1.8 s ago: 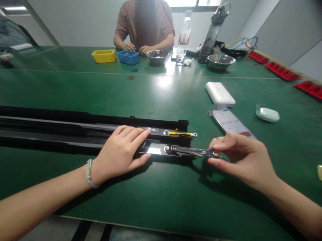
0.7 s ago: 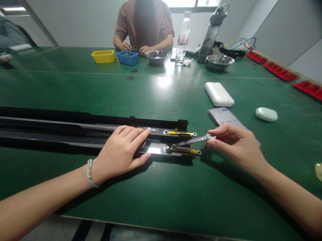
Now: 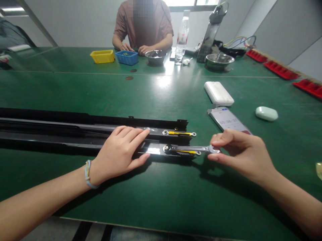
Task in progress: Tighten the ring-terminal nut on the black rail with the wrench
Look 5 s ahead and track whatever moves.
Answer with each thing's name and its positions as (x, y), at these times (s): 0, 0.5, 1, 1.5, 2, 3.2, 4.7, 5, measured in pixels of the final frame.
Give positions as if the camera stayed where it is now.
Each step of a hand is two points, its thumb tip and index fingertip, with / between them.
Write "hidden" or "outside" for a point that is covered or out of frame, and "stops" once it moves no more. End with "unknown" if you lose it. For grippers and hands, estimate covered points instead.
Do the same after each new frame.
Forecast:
silver combination wrench: (192, 149) (191, 145) (189, 150) (186, 141) (189, 156) (189, 143) (192, 130) (189, 127)
left hand: (148, 153)/(149, 132) (148, 157)/(149, 134) (144, 153)/(146, 132) (143, 154)/(144, 132) (138, 159)/(140, 135) (140, 158)/(142, 132) (148, 139)/(150, 119) (148, 137)/(149, 118)
right hand: (207, 157)/(217, 150) (209, 145)/(215, 139) (209, 161)/(216, 153) (206, 138)/(205, 131) (216, 169)/(225, 159) (214, 138)/(211, 131) (209, 133)/(218, 129) (205, 128)/(210, 124)

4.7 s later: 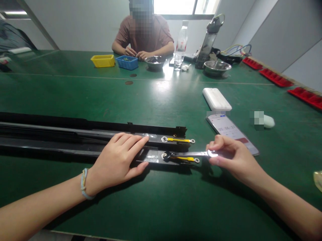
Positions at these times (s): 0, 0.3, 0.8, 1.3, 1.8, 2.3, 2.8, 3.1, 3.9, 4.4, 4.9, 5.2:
silver combination wrench: (190, 155) (187, 149) (186, 146) (187, 153) (185, 145) (186, 152) (185, 147) (185, 146) (185, 148) (183, 146) (185, 148) (181, 146)
right hand: (206, 161)/(216, 154) (202, 153)/(208, 147) (199, 147)/(202, 143) (201, 164)/(211, 157) (199, 143)/(201, 140) (201, 161)/(212, 154) (199, 149)/(204, 144) (201, 146)/(202, 141) (200, 149)/(204, 145) (199, 147)/(203, 144) (199, 150)/(206, 147) (197, 143)/(199, 140)

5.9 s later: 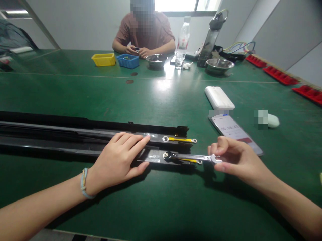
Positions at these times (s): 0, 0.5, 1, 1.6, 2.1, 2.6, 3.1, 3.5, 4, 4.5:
silver combination wrench: (192, 157) (188, 148) (192, 159) (190, 148) (191, 149) (194, 158) (190, 149) (194, 159) (190, 149) (195, 155)
right hand: (213, 167)/(223, 158) (206, 147)/(207, 142) (212, 174)/(222, 162) (207, 151)/(211, 145) (208, 154)/(216, 149) (212, 169)/(222, 160) (208, 150)/(212, 146) (215, 173)/(226, 164) (208, 150)/(212, 146) (213, 163)/(223, 155)

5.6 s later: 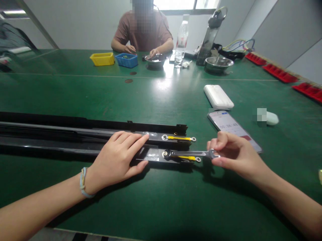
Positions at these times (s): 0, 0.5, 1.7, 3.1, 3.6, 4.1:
right hand: (211, 162)/(221, 153) (211, 159)/(221, 152) (215, 165)/(223, 156) (211, 151)/(214, 144) (215, 157)/(221, 151) (213, 155)/(218, 148)

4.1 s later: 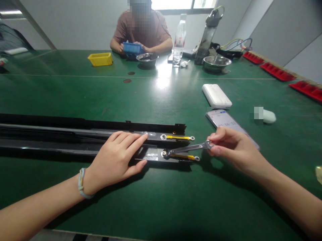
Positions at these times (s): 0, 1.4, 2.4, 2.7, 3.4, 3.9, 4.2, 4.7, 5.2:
silver combination wrench: (188, 149) (191, 149) (193, 151) (194, 152) (189, 147) (194, 158) (194, 157) (190, 148) (194, 160)
right hand: (208, 152)/(214, 145) (211, 155)/(219, 148) (212, 160)/(214, 150) (211, 160)/(215, 151) (207, 145)/(206, 140) (213, 176)/(220, 164) (212, 169)/(216, 158) (208, 146)/(205, 139) (211, 174)/(216, 164)

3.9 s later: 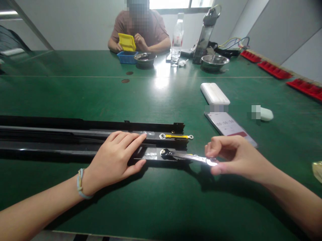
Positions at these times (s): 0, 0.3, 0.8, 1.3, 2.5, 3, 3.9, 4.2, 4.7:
silver combination wrench: (189, 157) (189, 155) (186, 147) (189, 159) (183, 143) (185, 143) (183, 148) (183, 149) (185, 153)
right hand: (208, 174)/(215, 162) (207, 167)/(211, 156) (203, 144)/(200, 137) (206, 172)/(211, 162) (198, 140)/(196, 133) (199, 142)/(198, 137) (196, 148)/(198, 143) (198, 152)/(199, 147) (200, 166)/(204, 156)

